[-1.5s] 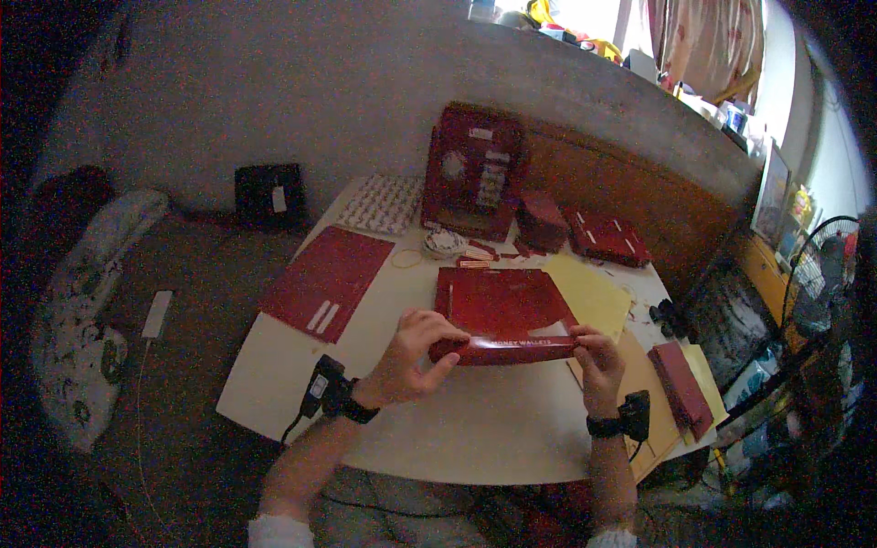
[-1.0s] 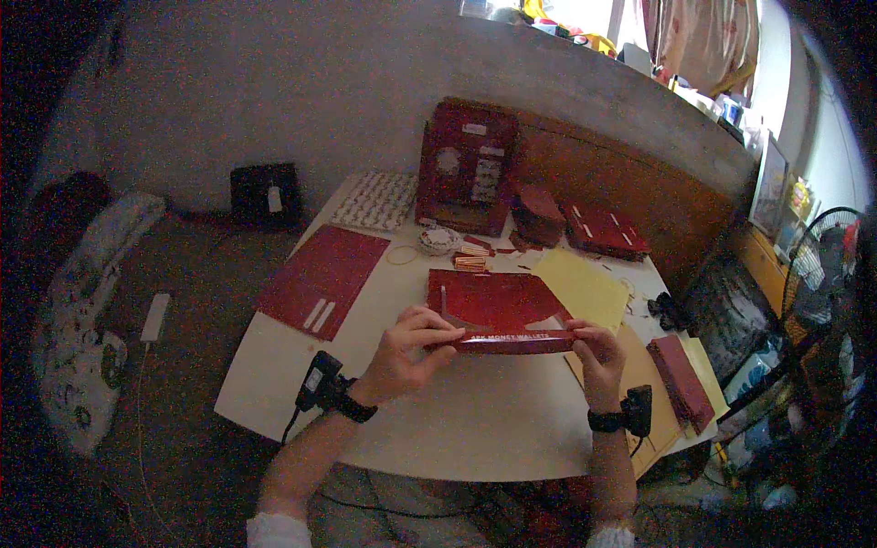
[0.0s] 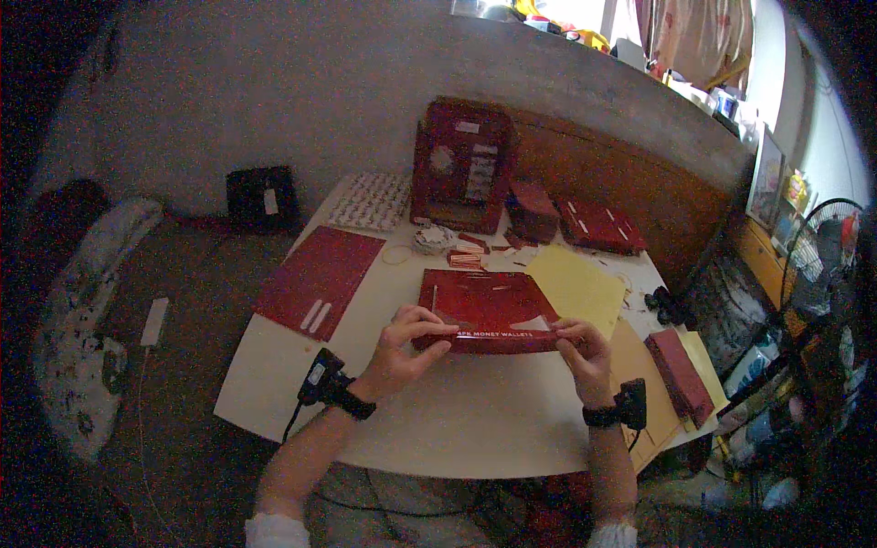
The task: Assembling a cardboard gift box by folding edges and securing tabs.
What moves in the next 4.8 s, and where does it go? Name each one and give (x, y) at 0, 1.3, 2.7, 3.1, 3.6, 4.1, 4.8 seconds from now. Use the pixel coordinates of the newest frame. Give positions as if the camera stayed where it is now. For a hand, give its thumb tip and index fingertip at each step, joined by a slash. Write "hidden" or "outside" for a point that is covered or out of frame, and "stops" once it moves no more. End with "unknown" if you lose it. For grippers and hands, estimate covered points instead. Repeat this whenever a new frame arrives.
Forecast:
red cardboard money wallet box: (488, 310) (494, 321) (477, 319) (472, 319) (477, 323) (477, 324) (484, 325)
left hand: (445, 348)/(454, 330) (456, 387)/(486, 366) (467, 394)/(467, 383) (468, 395)/(465, 383) (468, 396)/(466, 383) (462, 395)/(480, 380) (467, 397)/(467, 382)
right hand: (559, 342)/(562, 335) (507, 369)/(507, 366) (486, 389)/(485, 387) (479, 394)/(480, 393) (495, 381)/(499, 378) (498, 378)/(503, 379) (492, 385)/(497, 380)

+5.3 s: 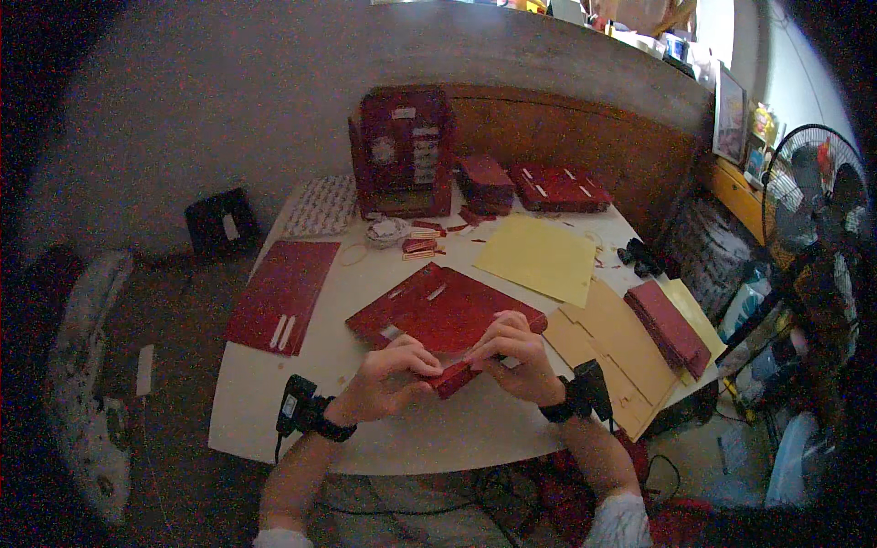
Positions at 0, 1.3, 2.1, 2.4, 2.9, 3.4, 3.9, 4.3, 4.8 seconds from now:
red cardboard money wallet box: (443, 318) (438, 322) (448, 328) (380, 368) (433, 363) (434, 384) (436, 430) (436, 437) (434, 441)
left hand: (434, 390)/(429, 375) (414, 375)/(414, 359) (358, 340)/(362, 327) (287, 301)/(302, 290) (358, 291)/(358, 286) (366, 302)/(357, 291) (422, 339)/(427, 327) (434, 345)/(439, 334) (438, 351)/(445, 334)
right hand: (472, 363)/(473, 358) (502, 330)/(499, 327) (565, 298)/(547, 254) (573, 307)/(522, 276) (512, 305)/(510, 280) (519, 301)/(521, 302) (473, 345)/(469, 352) (458, 355)/(451, 352) (458, 354)/(450, 358)

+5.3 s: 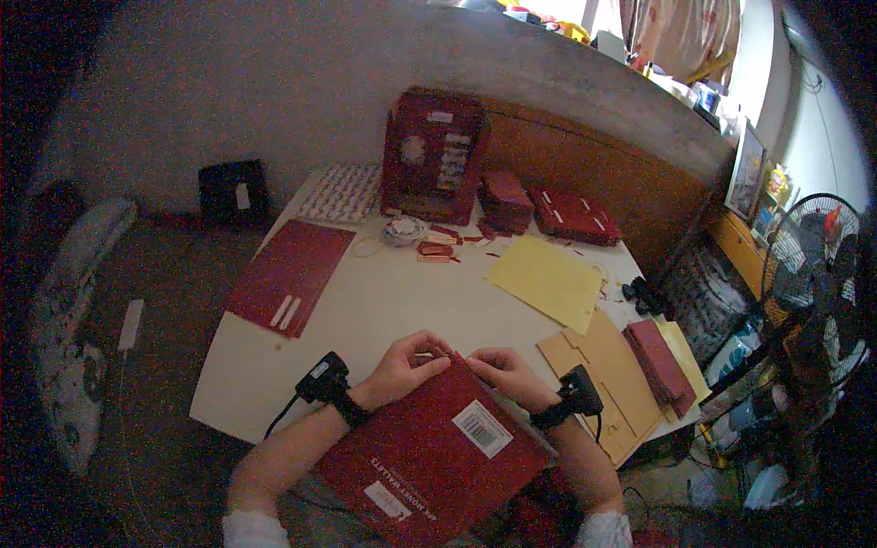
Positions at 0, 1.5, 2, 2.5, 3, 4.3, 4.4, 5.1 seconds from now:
red cardboard money wallet box: (432, 452) (425, 445) (424, 441) (425, 426) (424, 422) (422, 431) (422, 431) (421, 412)
left hand: (447, 363)/(449, 352) (430, 354)/(439, 350) (416, 346)/(425, 340) (387, 325)/(400, 318) (384, 321)/(396, 315) (381, 324)/(394, 318) (381, 324)/(394, 318) (378, 310)/(386, 305)
right hand: (467, 363)/(459, 373) (472, 383)/(465, 386) (489, 397)/(472, 395) (507, 383)/(485, 378) (502, 381)/(485, 375) (503, 384)/(484, 379) (502, 384)/(484, 379) (502, 354)/(500, 355)

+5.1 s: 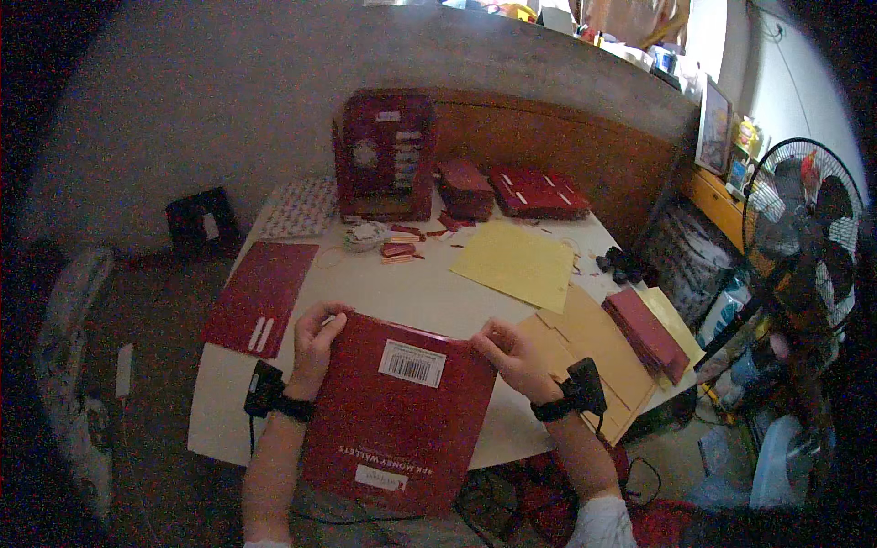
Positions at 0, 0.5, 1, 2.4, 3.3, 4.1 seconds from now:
red cardboard money wallet box: (397, 411) (389, 408) (391, 403) (416, 421) (457, 407) (457, 407)
left hand: (342, 315)/(349, 309) (331, 313)/(335, 309) (314, 304)/(320, 298) (366, 328)/(365, 332) (400, 319)/(401, 310) (467, 261)/(458, 262)
right hand: (472, 343)/(470, 344) (468, 347)/(464, 332) (484, 333)/(492, 304) (467, 333)/(467, 325) (516, 304)/(530, 297) (533, 325)/(549, 308)

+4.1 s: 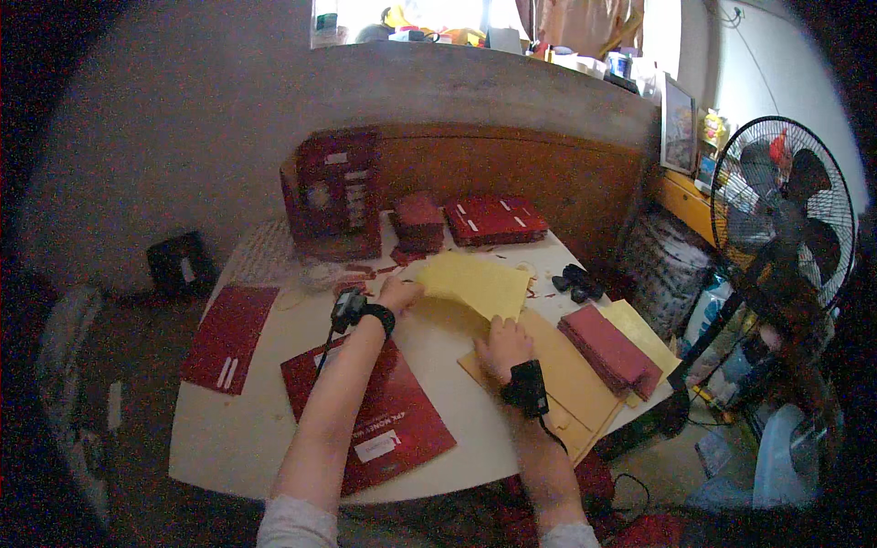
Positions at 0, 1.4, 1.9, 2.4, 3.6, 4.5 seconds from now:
yellow sticker backing sheet: (474, 285) (445, 303) (447, 310) (442, 315) (453, 326) (449, 328)
left hand: (421, 287)/(414, 288) (402, 302)/(406, 278) (403, 311)/(412, 305) (399, 325)/(411, 316) (421, 325)/(427, 317) (416, 325)/(422, 317)
right hand: (480, 341)/(495, 325) (457, 335)/(471, 310) (440, 351)/(442, 322) (435, 347)/(438, 324) (449, 334)/(445, 329) (441, 335)/(443, 330)

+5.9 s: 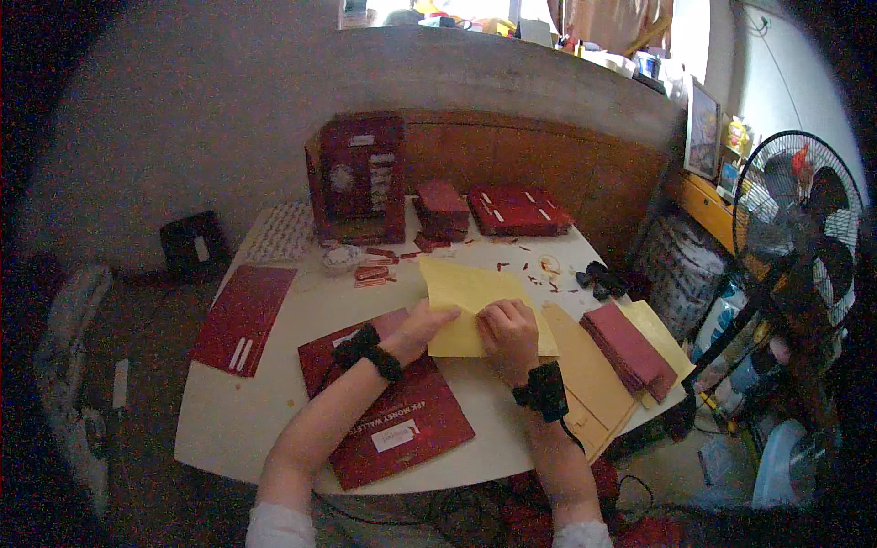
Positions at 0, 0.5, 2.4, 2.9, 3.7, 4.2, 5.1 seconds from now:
red cardboard money wallet box: (392, 406) (392, 406) (358, 328) (385, 284) (401, 305) stops
left hand: (457, 310)/(462, 303) (458, 306)/(461, 298) (307, 284)/(314, 281) (365, 298)/(362, 281) (410, 346)/(419, 335) (400, 346)/(407, 333) (399, 356)/(409, 342)
right hand: (483, 318)/(486, 316) (481, 323)/(483, 317) (458, 325)/(484, 279) (464, 326)/(482, 294) (452, 345)/(462, 340) (445, 343)/(451, 343) (439, 337)/(444, 335)

